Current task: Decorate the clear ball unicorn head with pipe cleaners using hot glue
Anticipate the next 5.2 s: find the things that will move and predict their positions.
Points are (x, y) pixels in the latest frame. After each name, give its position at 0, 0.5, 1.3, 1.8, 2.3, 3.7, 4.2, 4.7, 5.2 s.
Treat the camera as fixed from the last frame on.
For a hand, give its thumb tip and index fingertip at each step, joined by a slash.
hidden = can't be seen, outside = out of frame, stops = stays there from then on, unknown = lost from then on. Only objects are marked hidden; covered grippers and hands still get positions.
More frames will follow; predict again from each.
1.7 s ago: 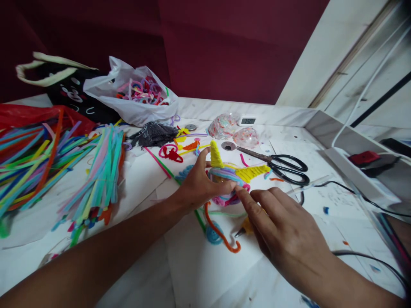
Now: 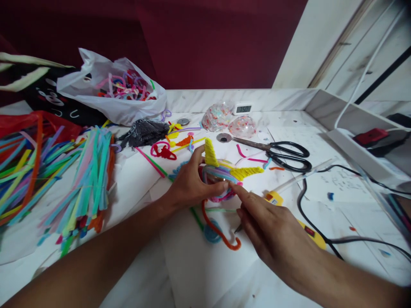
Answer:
left hand: (228, 187)/(211, 146) (227, 187)/(209, 144) (228, 189)/(212, 145) (231, 191)/(215, 146) (233, 188)/(200, 139) (218, 166)/(199, 148) (213, 166)/(202, 156) (221, 167)/(223, 165) (221, 170)/(218, 169)
right hand: (244, 215)/(230, 185) (247, 217)/(231, 184) (248, 217)/(231, 187) (244, 215)/(233, 186) (246, 212)/(232, 184) (252, 205)/(233, 178) (252, 204)/(232, 175) (249, 203)/(229, 175) (248, 208)/(225, 176)

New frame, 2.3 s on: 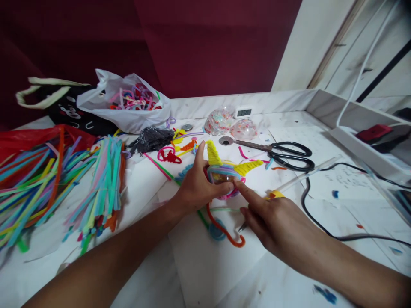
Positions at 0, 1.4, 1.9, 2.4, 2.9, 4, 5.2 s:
left hand: (235, 187)/(203, 143) (220, 166)/(202, 151) (215, 167)/(205, 158) (223, 168)/(224, 165) (223, 170)/(220, 170) (222, 200)/(234, 188) (224, 198)/(234, 189)
right hand: (248, 209)/(234, 184) (253, 203)/(235, 178) (254, 202)/(234, 175) (251, 201)/(231, 175) (251, 206)/(227, 176) (250, 201)/(231, 174) (250, 202)/(233, 176)

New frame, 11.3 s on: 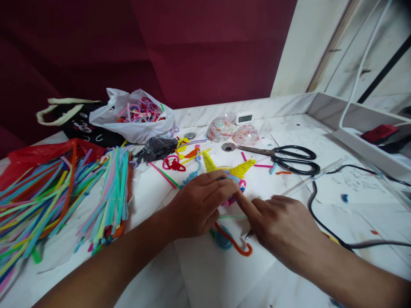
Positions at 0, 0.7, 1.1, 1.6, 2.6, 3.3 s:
clear ball unicorn head with pipe cleaners: (229, 184) (230, 182) (229, 182) (230, 180) (232, 179) (234, 177)
left hand: (220, 203)/(240, 190) (214, 201)/(243, 185) (214, 200)/(242, 182) (216, 198)/(241, 177) (231, 192)/(242, 178) (235, 189)/(246, 178)
right hand: (261, 214)/(237, 193) (256, 210)/(237, 189) (258, 210)/(237, 187) (261, 210)/(237, 184) (260, 210)/(238, 186) (265, 211)/(237, 188)

